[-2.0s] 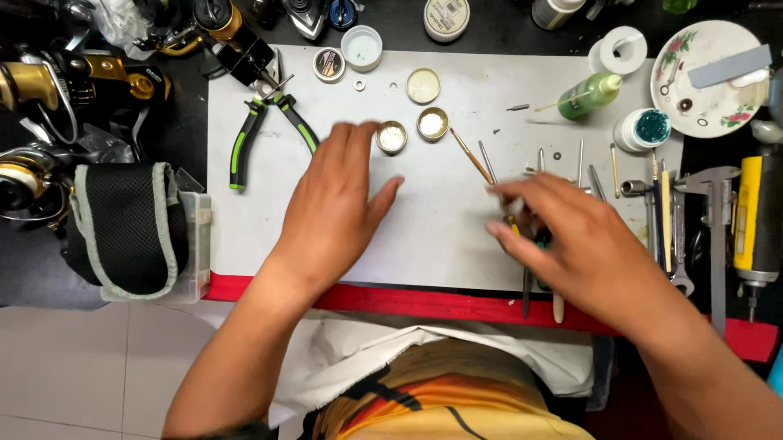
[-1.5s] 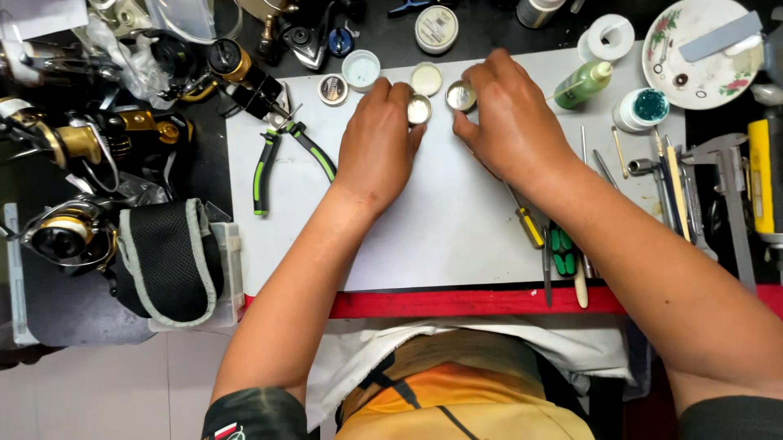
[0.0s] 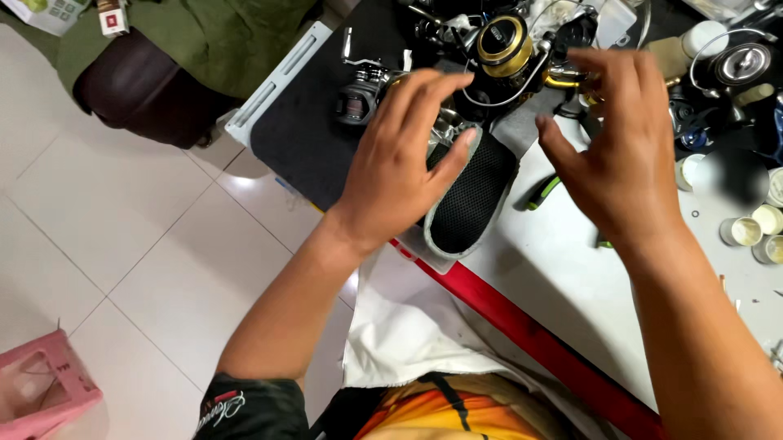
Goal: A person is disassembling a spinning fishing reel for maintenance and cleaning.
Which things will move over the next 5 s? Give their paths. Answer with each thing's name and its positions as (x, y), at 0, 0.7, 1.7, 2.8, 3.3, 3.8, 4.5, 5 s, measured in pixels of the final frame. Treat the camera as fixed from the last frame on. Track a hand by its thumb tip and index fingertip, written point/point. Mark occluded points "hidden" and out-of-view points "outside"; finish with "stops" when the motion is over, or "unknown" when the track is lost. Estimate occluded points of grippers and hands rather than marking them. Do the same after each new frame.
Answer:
black and gold spinning reel: (520, 55) (482, 62) (711, 96) outside (768, 362) (737, 347) outside outside
black reel crank handle: hidden hidden hidden (709, 359) (719, 313) (678, 297) (730, 366) outside
left hand: (468, 127)/(465, 82) (466, 88)/(464, 31) outside (760, 346)/(776, 320) (765, 380)/(758, 314) (746, 365)/(742, 299) (722, 367)/(725, 331) outside
right hand: (542, 124)/(563, 69) (478, 103)/(486, 41) (646, 132)/(726, 73) outside outside outside/(763, 425) outside outside

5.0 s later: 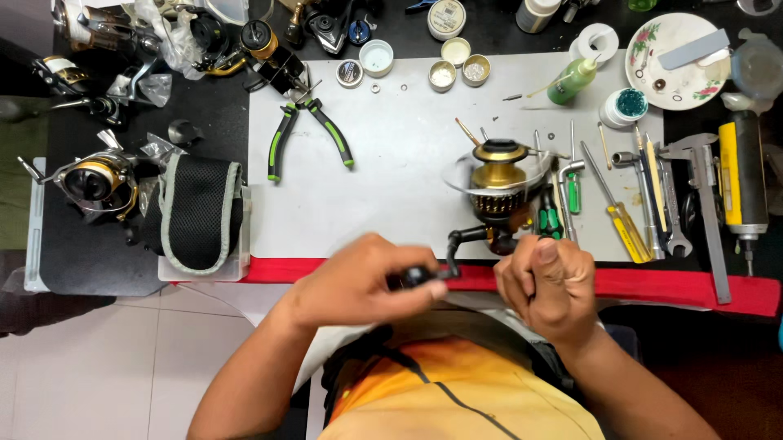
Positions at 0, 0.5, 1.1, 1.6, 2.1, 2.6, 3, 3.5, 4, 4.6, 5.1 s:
black and gold spinning reel: (499, 196) (484, 198) (451, 172) (453, 145) (456, 142) stops
black reel crank handle: (440, 266) (416, 254) (366, 220) (374, 163) (379, 158) stops
left hand: (438, 286)/(431, 278) (429, 278)/(422, 278) (451, 200)/(454, 148) (441, 146)/(455, 137) (450, 139)/(457, 153) (444, 127)/(459, 139) (441, 129)/(450, 141) (442, 133)/(453, 139) (442, 141)/(456, 135) stops
right hand: (557, 238)/(534, 298) (539, 264)/(526, 316) (493, 274)/(464, 300) (477, 182)/(472, 185) (481, 185)/(470, 161) (473, 188)/(475, 179) (473, 185)/(477, 185) (476, 196)/(480, 183) (478, 196)/(475, 181) (474, 202)/(474, 171) (479, 195)/(474, 170)

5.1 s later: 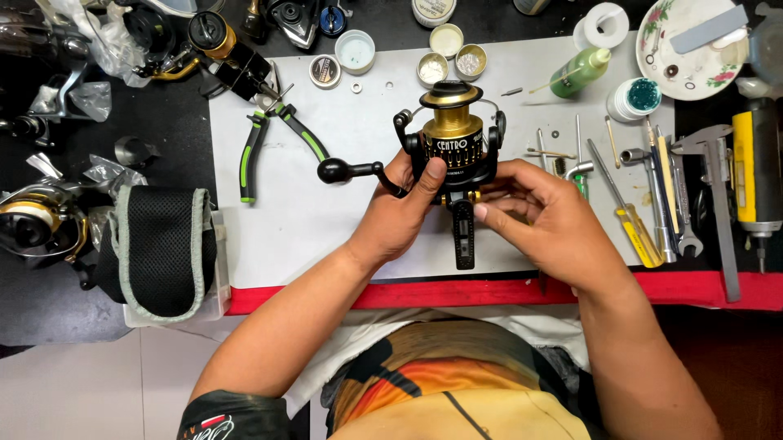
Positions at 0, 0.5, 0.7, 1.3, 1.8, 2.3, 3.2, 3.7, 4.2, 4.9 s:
right hand: (483, 207)/(476, 179) (479, 207)/(476, 179) (481, 207)/(474, 177) (480, 206)/(477, 176) (479, 206)/(474, 178) (479, 201)/(481, 186) (483, 193)/(489, 183) (479, 202)/(486, 200) (478, 194)/(486, 181) (488, 186)/(492, 186)

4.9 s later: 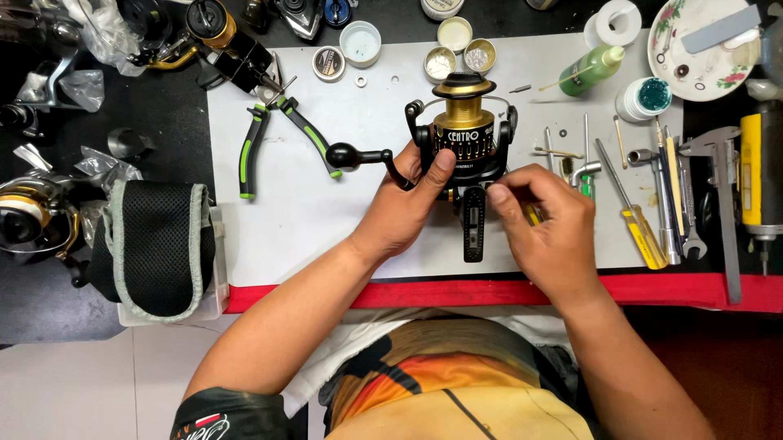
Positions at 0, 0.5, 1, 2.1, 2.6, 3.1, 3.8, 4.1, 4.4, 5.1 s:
black and gold spinning reel: (465, 138) (468, 141) (466, 138) (467, 140) (468, 139) (469, 140) (465, 138) (468, 139) (460, 135) (352, 97)
black reel crank handle: (376, 156) (380, 158) (378, 155) (379, 156) (380, 156) (380, 155) (375, 154) (379, 155) (372, 150) (288, 164)
gold handle screw cap: (489, 187) (493, 191) (491, 188) (492, 191) (494, 190) (494, 191) (491, 193) (493, 191) (494, 188) (428, 149)
left hand: (451, 149)/(462, 128) (453, 153)/(463, 131) (453, 149)/(463, 123) (454, 152)/(462, 123) (454, 152)/(464, 126) (454, 153)/(465, 125) (452, 148)/(464, 124) (456, 148)/(466, 124) (448, 146)/(461, 126) (338, 117)/(359, 94)
right hand: (496, 186)/(500, 187) (492, 198)/(492, 187) (486, 202)/(495, 190) (491, 198)/(498, 194) (495, 195)/(498, 185) (492, 197)/(505, 195) (491, 199)/(496, 182) (489, 197)/(496, 189) (494, 195)/(503, 183) (425, 151)/(422, 141)

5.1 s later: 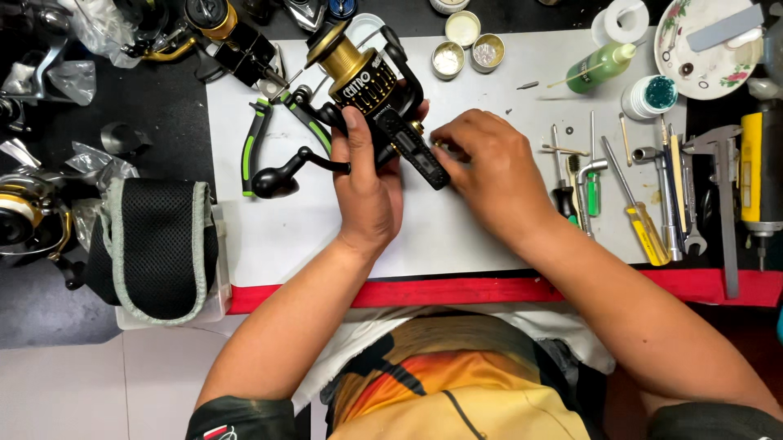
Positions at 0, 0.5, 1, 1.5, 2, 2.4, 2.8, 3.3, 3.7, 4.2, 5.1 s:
black and gold spinning reel: (367, 92) (419, 106) (470, 157) (484, 166) (517, 160) (557, 162) (543, 163) (534, 161) (539, 165) (556, 206) (492, 251)
black reel crank handle: (300, 161) (335, 156) (387, 185) (405, 191) (417, 189) (460, 172) (435, 190) (412, 180) (414, 174) (439, 269) (548, 314)
small yellow screwdriver: (546, 211) (546, 211) (574, 166) (621, 165) (626, 203) stops
green and black screwdriver: (564, 202) (589, 187) (614, 173) (637, 159) (637, 211) stops
large yellow screwdriver: (640, 216) (640, 216) (640, 216) (670, 258) (661, 220) stops
L-shaped metal socket wrench: (582, 189) (617, 174) (643, 163) (672, 158) (658, 191) stops
left hand: (353, 113)/(373, 89) (399, 120)/(423, 99) (452, 160)/(475, 138) (467, 169)/(483, 143) (474, 172)/(476, 134) (510, 192)/(492, 191) (478, 205)/(464, 225) (454, 194)/(472, 211) (454, 197)/(470, 210) (462, 264)/(481, 201) (512, 308)/(519, 168)
right hand: (438, 149)/(435, 138) (522, 155)/(527, 143) (555, 187)/(555, 180) (606, 188)/(605, 180) (587, 229)/(566, 205) (609, 209)/(567, 272) (616, 216)/(574, 278) (592, 239)/(550, 293) (610, 241)/(564, 296) (756, 250)/(669, 304) (482, 244)/(481, 258)

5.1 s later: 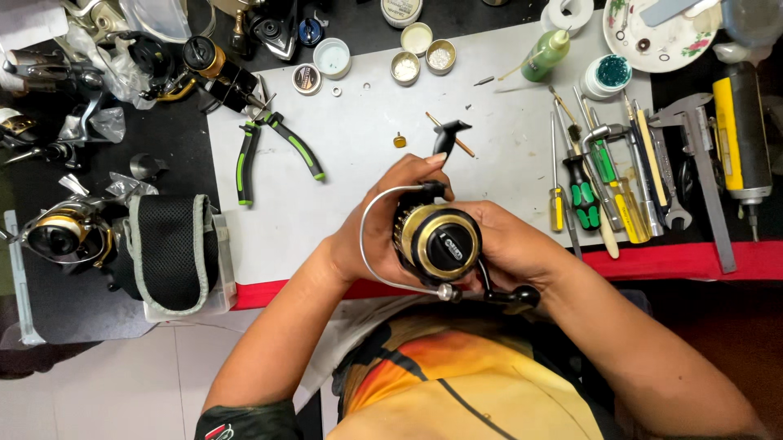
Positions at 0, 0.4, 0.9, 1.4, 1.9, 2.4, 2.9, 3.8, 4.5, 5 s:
black and gold spinning reel: (434, 236) (444, 214) (439, 237) (463, 214) (429, 170) (284, 137) (288, 137) (434, 223) (427, 229) (421, 224)
black reel crank handle: (502, 293) (505, 300) (523, 318) (519, 258) (515, 197) (419, 104) (428, 111) (443, 123) stops
left hand: (448, 285)/(434, 158) (444, 267)/(447, 138) (430, 290)/(452, 194) (475, 274)/(465, 170) (458, 222)/(432, 121) (266, 181)/(334, 79) (267, 173)/(348, 85) (422, 204)/(456, 162) (388, 214)/(448, 173) (387, 202)/(442, 170)
right hand: (435, 232)/(437, 246) (450, 237)/(459, 257) (448, 241)/(468, 283) (459, 257)/(456, 251) (499, 207)/(483, 202) (408, 119)/(413, 97) (395, 123)/(402, 119) (493, 223)/(495, 271) (484, 235)/(486, 253) (476, 241)/(494, 250)

